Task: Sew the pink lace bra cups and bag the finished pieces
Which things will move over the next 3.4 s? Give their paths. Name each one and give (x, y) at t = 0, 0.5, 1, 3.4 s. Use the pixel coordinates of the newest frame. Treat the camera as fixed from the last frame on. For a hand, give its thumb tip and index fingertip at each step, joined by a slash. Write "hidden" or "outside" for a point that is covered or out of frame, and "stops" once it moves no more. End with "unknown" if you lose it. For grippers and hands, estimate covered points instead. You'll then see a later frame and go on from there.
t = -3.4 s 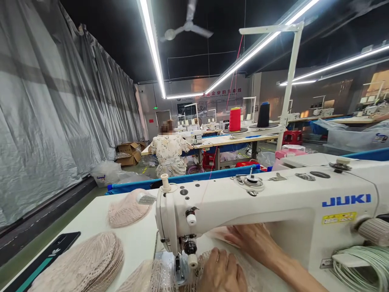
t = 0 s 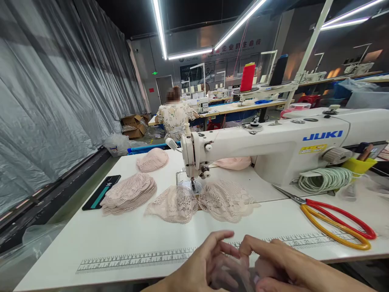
sheer pink mesh piece: (234, 274) (248, 276) (226, 202) (271, 185)
left hand: outside/(245, 253) (245, 274)/(252, 282) (220, 198)/(219, 199) (258, 168)/(259, 167)

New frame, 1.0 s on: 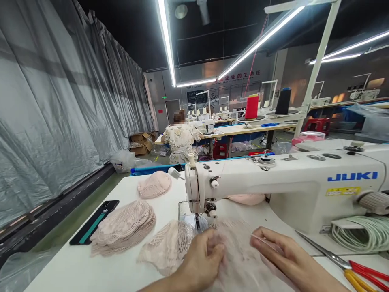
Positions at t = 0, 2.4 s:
sheer pink mesh piece: (238, 258) (298, 243)
left hand: (231, 252)/(229, 251) (276, 212)/(277, 209)
right hand: (245, 230)/(259, 249) (316, 195)/(319, 218)

